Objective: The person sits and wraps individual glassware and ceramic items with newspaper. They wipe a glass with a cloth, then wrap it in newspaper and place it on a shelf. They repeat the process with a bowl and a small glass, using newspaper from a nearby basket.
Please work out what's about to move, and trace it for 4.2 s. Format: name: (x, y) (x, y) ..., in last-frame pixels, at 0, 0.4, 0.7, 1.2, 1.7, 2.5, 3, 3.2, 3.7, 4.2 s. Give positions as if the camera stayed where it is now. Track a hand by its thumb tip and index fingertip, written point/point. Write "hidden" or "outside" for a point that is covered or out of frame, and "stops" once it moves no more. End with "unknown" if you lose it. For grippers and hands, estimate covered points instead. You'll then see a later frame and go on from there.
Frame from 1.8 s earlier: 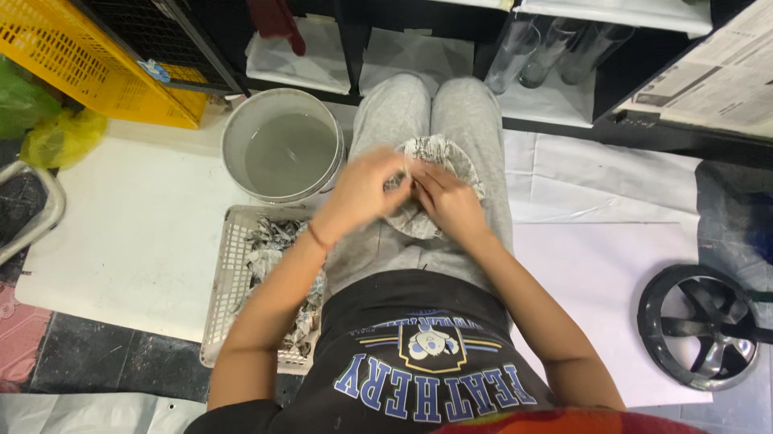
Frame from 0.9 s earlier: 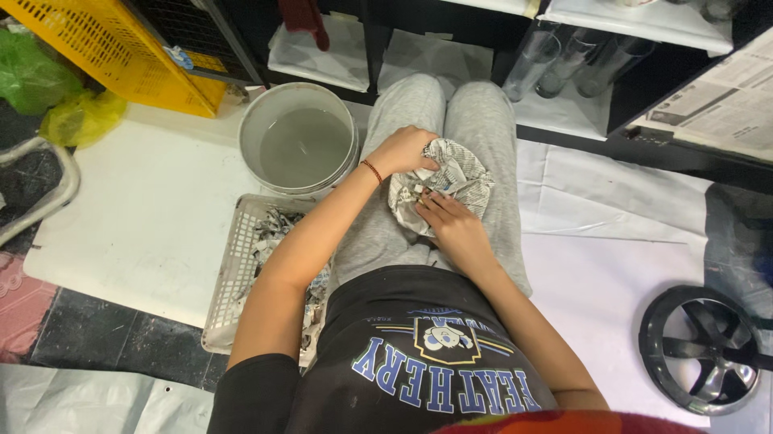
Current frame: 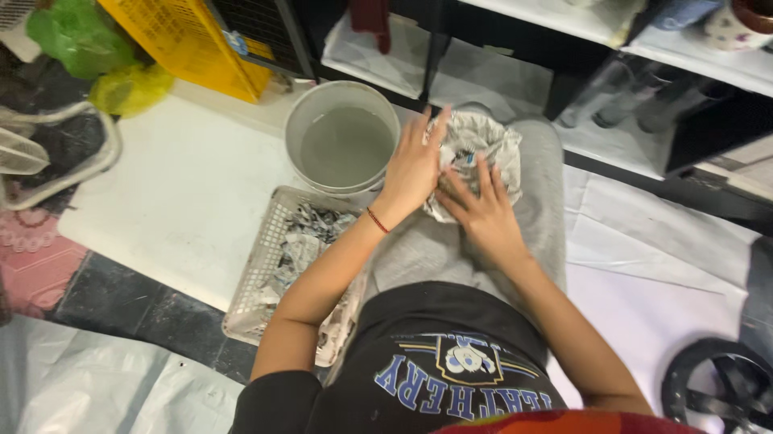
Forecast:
large newspaper-wrapped dish: (472, 163) (426, 70) outside outside outside outside outside hidden hidden hidden
dark red cloth: (371, 18) (371, 18) (365, 51) (356, 95) (371, 95) (390, 96) stops
newspaper sheet with blue headline: (300, 256) (300, 256) (300, 256) (300, 256) (300, 256) (300, 256) (300, 256) (300, 256) (300, 256) (280, 359)
left hand: (435, 155)/(442, 118) (373, 42)/(387, 36) outside (344, 80)/(338, 73) (310, 62)/(305, 47) outside (383, 91)/(393, 66) (426, 185)/(432, 188) (333, 318)/(330, 313) (305, 367)/(297, 347)
right hand: (460, 212)/(440, 192) (434, 136)/(407, 119) (407, 78)/(374, 49) (388, 50)/(362, 24) (346, 46)/(321, 21) outside (397, 122)/(398, 80) (430, 217)/(436, 202) (351, 327)/(342, 315) (345, 347)/(339, 336)

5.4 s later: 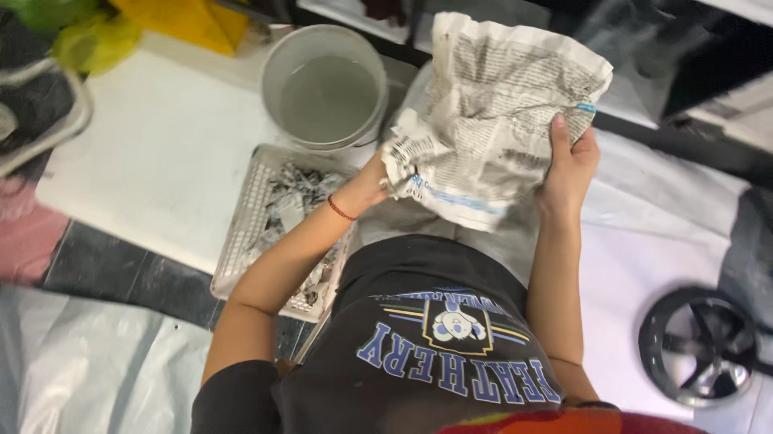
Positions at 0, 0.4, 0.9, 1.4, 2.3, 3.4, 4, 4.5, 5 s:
newspaper sheet with blue headline: (495, 123) (506, 159) (480, 170) (487, 132) (479, 107) (495, 79) (488, 109) (497, 115) (498, 114)
left hand: (420, 162)/(429, 130) (472, 154)/(463, 106) (455, 171)/(447, 130) (390, 99)/(368, 67) (463, 48)/(472, 4) outside (414, 110)/(404, 80) (415, 117)/(419, 93) (415, 117)/(418, 92)
right hand: (555, 120)/(553, 110) (573, 140)/(574, 141) (545, 140)/(549, 137) (599, 145)/(602, 148) (561, 93)/(603, 54) outside (478, 125)/(478, 116) (476, 132)/(478, 120) (476, 134)/(475, 121)

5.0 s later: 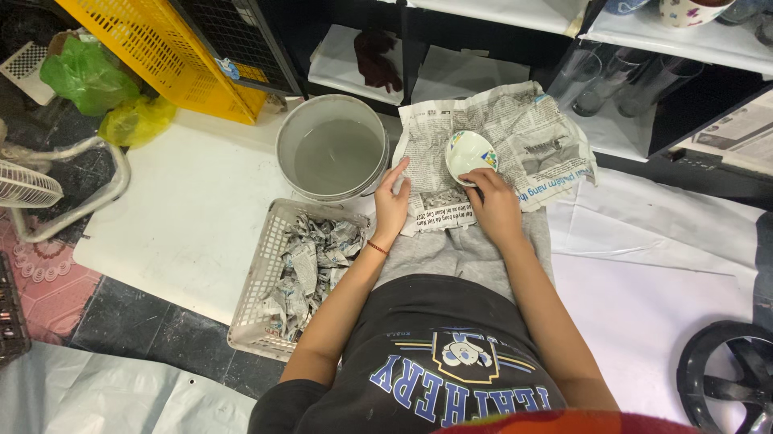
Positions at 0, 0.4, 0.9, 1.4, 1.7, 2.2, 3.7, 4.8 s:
newspaper sheet with blue headline: (498, 152) (486, 158) (489, 167) (491, 170) (457, 169) (453, 180) (456, 169) (445, 199)
small floral ceramic bowl: (471, 158) (471, 163) (460, 186) (461, 194) hidden hidden hidden hidden
left hand: (409, 180)/(408, 158) (398, 181)/(396, 155) (448, 197)/(450, 167) (448, 203)/(445, 200) (447, 207)/(445, 199) (425, 221)/(447, 193) (446, 198)/(433, 180) (440, 196)/(431, 169)
right hand: (467, 190)/(464, 179) (471, 192)/(468, 183) (454, 215)/(451, 201) (532, 178)/(563, 164) (465, 205)/(462, 184) (435, 238)/(453, 206) (466, 152)/(470, 137) (445, 195)/(463, 164)

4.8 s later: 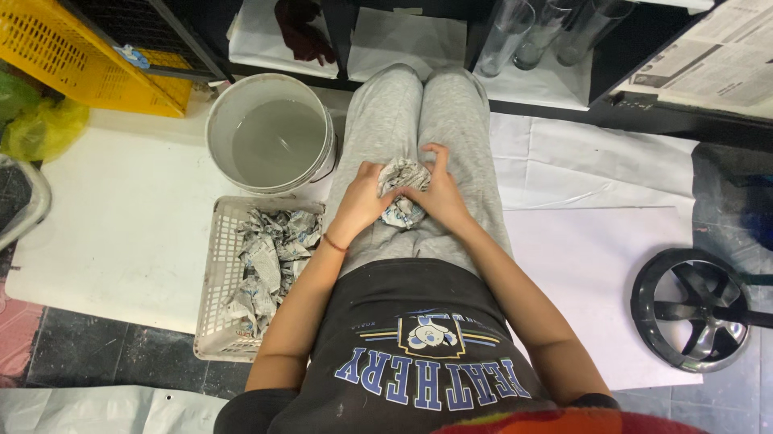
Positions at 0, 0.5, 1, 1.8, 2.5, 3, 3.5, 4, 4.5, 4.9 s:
newspaper sheet with blue headline: (403, 193) (409, 197) (412, 193) (406, 186) (227, 18) hidden hidden hidden hidden hidden
left hand: (398, 190)/(386, 163) (405, 190)/(393, 171) (401, 198)/(398, 173) (396, 193)/(387, 172) (246, 22)/outside unknown
right hand: (403, 189)/(417, 156) (409, 194)/(415, 173) (405, 196)/(414, 171) (409, 188)/(415, 167) (263, 68)/(231, 22) unknown

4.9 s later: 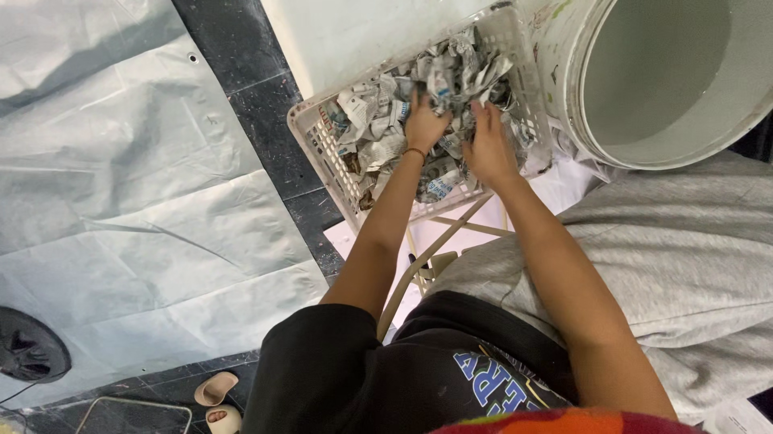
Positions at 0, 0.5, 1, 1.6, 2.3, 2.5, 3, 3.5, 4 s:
white plastic basket of crumpled newspaper: (417, 121) (414, 118) (429, 115) (430, 113) (425, 114) (426, 113) (424, 116) (428, 112) (440, 106)
left hand: (452, 110)/(427, 92) (434, 109)/(415, 73) (525, 140)/(535, 108) (461, 142)/(450, 140) (498, 82)/(488, 91) (487, 90)/(475, 98) (466, 90)/(453, 97) (491, 164)/(505, 140) (483, 152)/(493, 128)
right hand: (466, 144)/(476, 103) (488, 140)/(505, 105) (446, 178)/(442, 166) (499, 179)/(509, 160) (501, 174)/(507, 158) (504, 172)/(511, 157) (503, 173)/(509, 158) (512, 163)/(524, 138) (509, 139)/(518, 148)

